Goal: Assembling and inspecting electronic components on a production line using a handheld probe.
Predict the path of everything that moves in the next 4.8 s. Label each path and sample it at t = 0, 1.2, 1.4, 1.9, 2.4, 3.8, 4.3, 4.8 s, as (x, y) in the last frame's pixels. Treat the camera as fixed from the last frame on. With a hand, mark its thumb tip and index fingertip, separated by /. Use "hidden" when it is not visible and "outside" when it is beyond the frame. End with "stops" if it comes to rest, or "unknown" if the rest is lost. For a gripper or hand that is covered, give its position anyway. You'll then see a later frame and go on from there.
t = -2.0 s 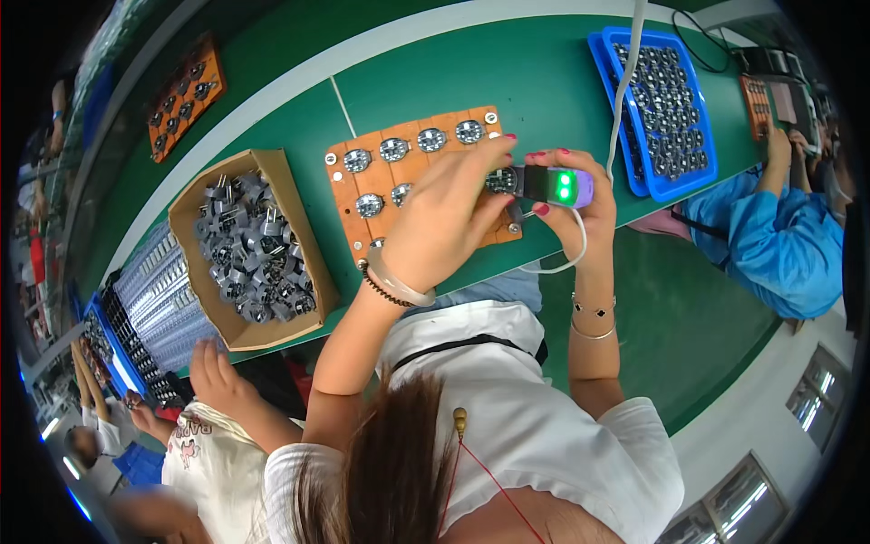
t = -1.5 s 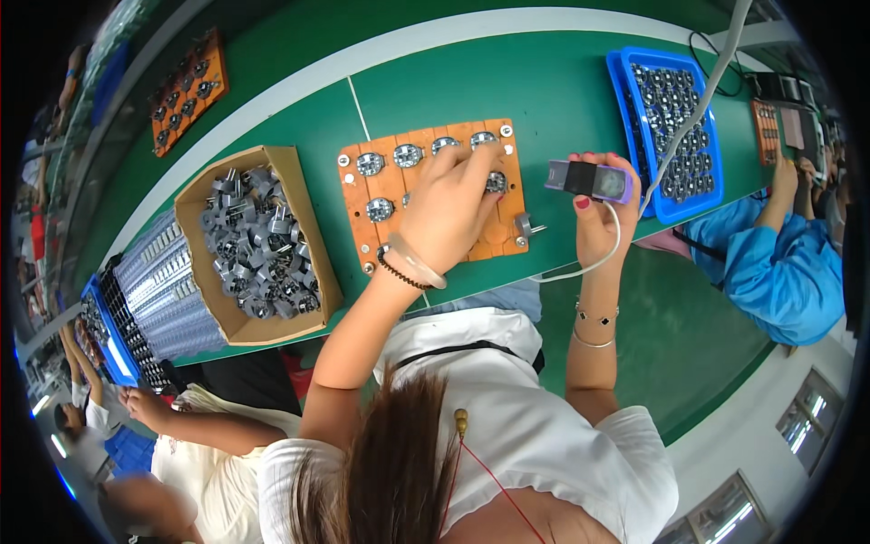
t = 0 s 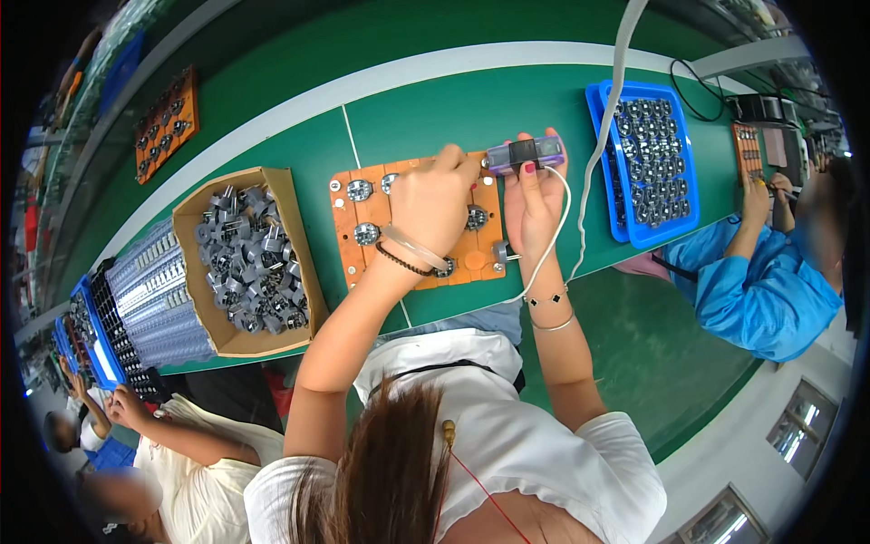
purple handheld tester with white cable: (525, 155) (487, 118) (489, 123) (527, 160) (565, 167) (552, 183) (512, 198) (520, 196)
round gray plug module with circuit board: (481, 163) (468, 170) (466, 171) (484, 174) (484, 186) (498, 200) stops
round gray plug module with circuit board: (390, 184) hidden hidden hidden hidden (408, 189) (425, 193) (403, 187)
left hand: (459, 186)/(463, 182) (459, 186)/(460, 182) (458, 182)/(458, 173) (485, 189)/(491, 164) (469, 194)/(472, 165) (414, 205)/(415, 175) (420, 195)/(419, 178) (410, 202)/(405, 164)
right hand: (526, 164)/(546, 131) (470, 135)/(495, 96) (464, 138)/(495, 99) (514, 185)/(523, 142) (568, 181)/(579, 151) (542, 203)/(561, 160) (487, 220)/(512, 170) (503, 220)/(529, 169)

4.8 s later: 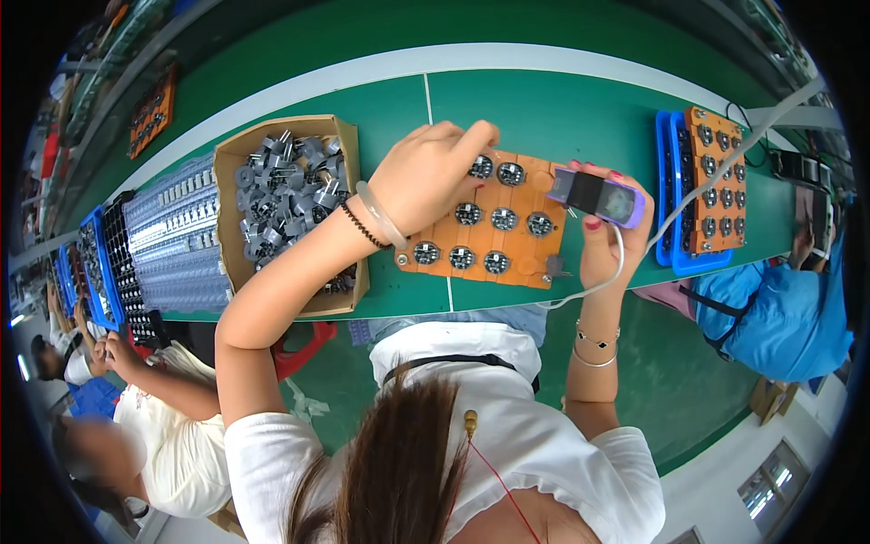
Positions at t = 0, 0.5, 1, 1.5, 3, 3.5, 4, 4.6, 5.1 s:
purple handheld tester with white cable: (598, 197) (578, 204) (542, 219) (564, 224) (579, 255) (620, 270) (572, 256) (580, 261) (558, 261)
round gray plug module with circuit board: (540, 224) (540, 224) hidden hidden (541, 230) (547, 243) (539, 221) stops
round gray plug module with circuit board: hidden (446, 160) (490, 202) (437, 163) stops
round gray plug module with circuit board: (468, 214) (468, 214) (468, 214) (468, 214) (468, 214) (468, 214) (470, 213) (473, 213) (519, 236)
left hand: (480, 183)/(487, 144) (433, 174)/(438, 164) (487, 216)/(495, 177) (432, 212)/(422, 196) (519, 250)/(523, 244) (540, 269)/(541, 257) (492, 250)/(492, 239) (461, 231)/(469, 219) (495, 266)/(512, 252)
right hand: (581, 217)/(607, 175) (556, 222)/(586, 184) (514, 239)/(542, 191) (552, 243)/(580, 205) (559, 251)/(564, 241) (592, 288)/(619, 248) (558, 305)/(587, 236) (566, 297)/(596, 240) (514, 286)/(559, 237)

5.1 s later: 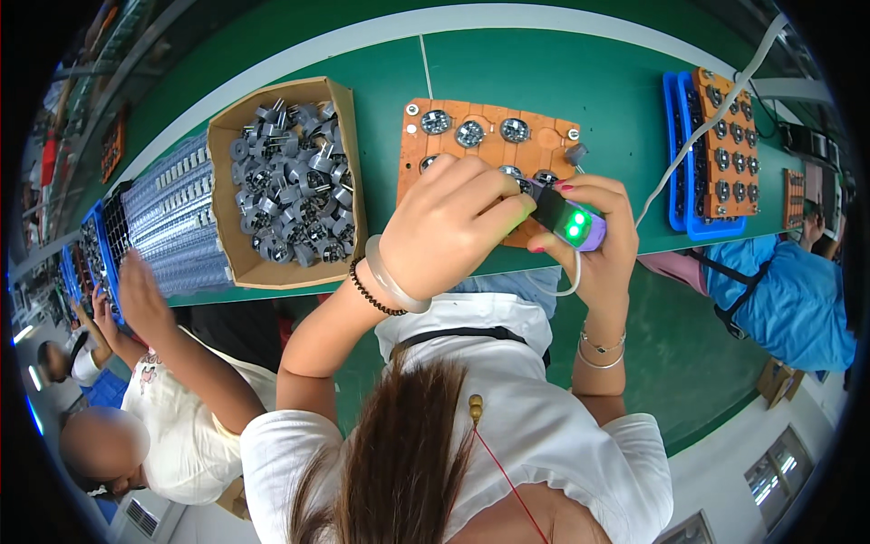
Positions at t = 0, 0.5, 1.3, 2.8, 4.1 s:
purple handheld tester with white cable: (567, 218) (558, 216) (590, 210) (625, 210) (590, 253)
round gray plug module with circuit board: (525, 190) (521, 188) hidden hidden (477, 173)
left hand: (500, 224)/(518, 208) (495, 219)/(511, 203) (502, 196)/(513, 186) (506, 192)/(508, 183) (480, 236)/(486, 225)
right hand: (521, 246)/(568, 191) (521, 244)/(559, 189) (563, 233)/(599, 190) (602, 223)/(634, 190) (569, 284)/(608, 232)

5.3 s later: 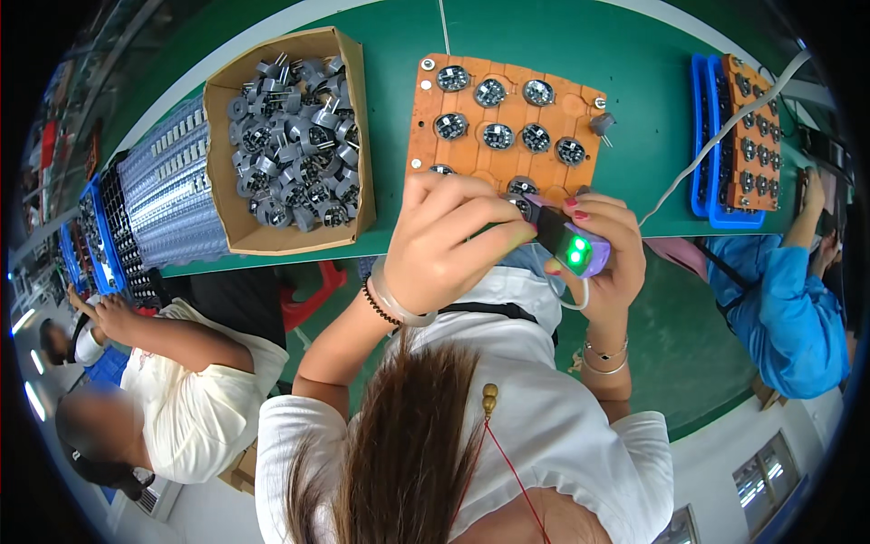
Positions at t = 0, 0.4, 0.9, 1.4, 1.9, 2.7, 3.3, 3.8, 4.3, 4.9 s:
purple handheld tester with white cable: (568, 242) (561, 251) (602, 246) (561, 246) (602, 240) (709, 266) (731, 229) (731, 237) (728, 234) (727, 222)
orange fixture board: (506, 136) (506, 136) (506, 136) (506, 136) (506, 136) (502, 125) (526, 6) outside outside outside
orange fixture board: (753, 133) (753, 133) (753, 133) (753, 133) (753, 133) (753, 133) (753, 133) (753, 145) (751, 143) (711, 119)
round gray plug module with circuit board: (518, 208) (504, 221) (482, 183) (482, 183) (482, 183) (482, 183) (482, 183) (482, 183) (482, 183) hidden
round gray plug module with circuit board: (440, 173) (440, 173) (452, 184) (463, 196) (464, 194) (439, 169) hidden hidden hidden hidden
left hand: (509, 241)/(516, 229) (497, 256)/(502, 234) (471, 209)/(469, 185) (457, 221)/(458, 207) (464, 226)/(466, 215) (500, 200)/(439, 130) (515, 79)/outside (529, 9)/outside outside outside
right hand: (537, 272)/(583, 212) (527, 281)/(570, 223) (586, 282)/(621, 226) (526, 280)/(574, 225) (572, 270)/(606, 216) (719, 242)/(716, 245) (741, 200)/(742, 202) (742, 202)/(741, 206) (748, 208)/(748, 206) (731, 196)/(732, 168)

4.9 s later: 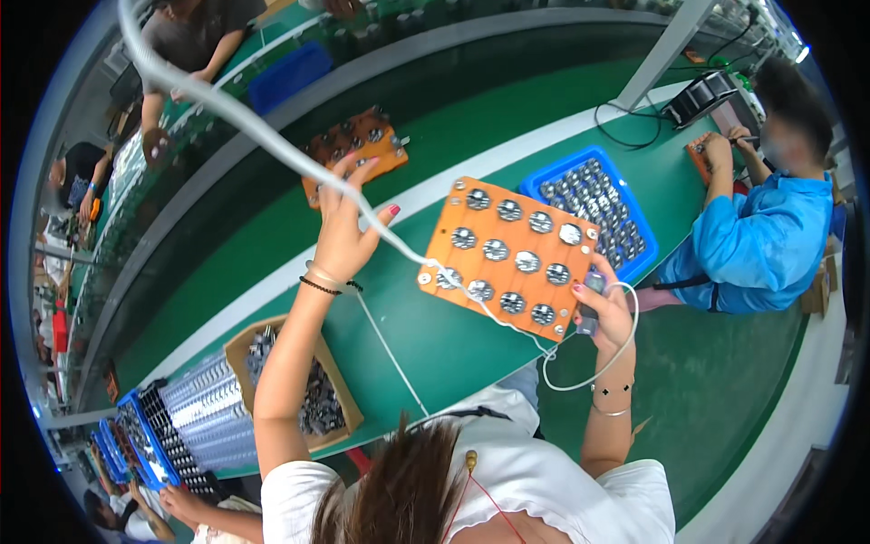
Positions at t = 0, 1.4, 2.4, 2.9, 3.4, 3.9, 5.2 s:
purple handheld tester with white cable: (589, 302) (482, 294) (490, 318) (487, 328) (497, 348) (493, 359) (457, 339)
orange fixture board: (511, 258) (408, 334) stops
round gray plug module with circuit board: (570, 234) (460, 294) (441, 294) stops
round gray plug module with circuit board: (557, 275) (557, 275) (451, 326) (459, 327) (446, 330) stops
round gray plug module with circuit board: (542, 314) (542, 314) (542, 314) (542, 314) (505, 335) (467, 356) (440, 362)
round gray plug module with circuit board: (527, 261) (527, 261) (527, 261) (527, 261) (527, 261) (527, 261) (421, 333)
left hand: (391, 211)/(373, 164) (446, 307)/(449, 284) (449, 327)/(447, 305) (445, 341)/(449, 333) (454, 379)/(450, 364) (456, 372)/(457, 365) (410, 347)/(416, 339)
right hand: (575, 284)/(580, 252) (469, 308)/(483, 275) (476, 337)/(482, 306) (469, 350)/(478, 314) (487, 363)/(491, 332) (482, 372)/(480, 347) (445, 353)/(443, 326)

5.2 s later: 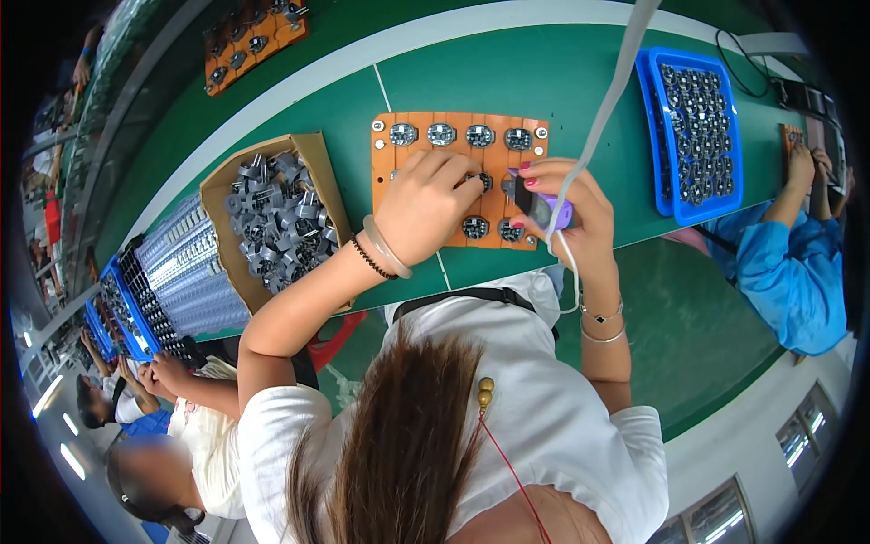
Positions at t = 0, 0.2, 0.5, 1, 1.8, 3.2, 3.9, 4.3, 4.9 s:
purple handheld tester with white cable: (541, 204) (548, 196) (552, 201) (573, 187) (558, 165) (540, 165) (518, 172) (540, 172) (494, 204)
round gray plug module with circuit board: (481, 182) (490, 178) (507, 180) (485, 179) (483, 180) (483, 180) (483, 180) (483, 180) hidden
round gray plug module with circuit board: (478, 136) (478, 136) (478, 136) (478, 136) (514, 143) (480, 136) stops
round gray plug module with circuit board: (402, 135) (402, 135) (402, 135) (402, 135) (402, 135) (411, 132) (453, 155) (402, 134) (402, 134)
left hand: (464, 198)/(474, 188) (467, 202)/(478, 189) (500, 202)/(506, 187) (479, 198)/(476, 183) (493, 163)/(496, 153) (418, 149)/(424, 113) (447, 173)/(453, 128) (400, 161)/(390, 144) (441, 218)/(438, 205)
right hand: (516, 218)/(531, 181) (515, 213)/(536, 176) (518, 215)/(538, 178) (541, 207)/(581, 164) (525, 187)/(556, 147) (508, 187)/(543, 145) (484, 195)/(511, 148) (508, 195)/(546, 149) (463, 229)/(480, 185)

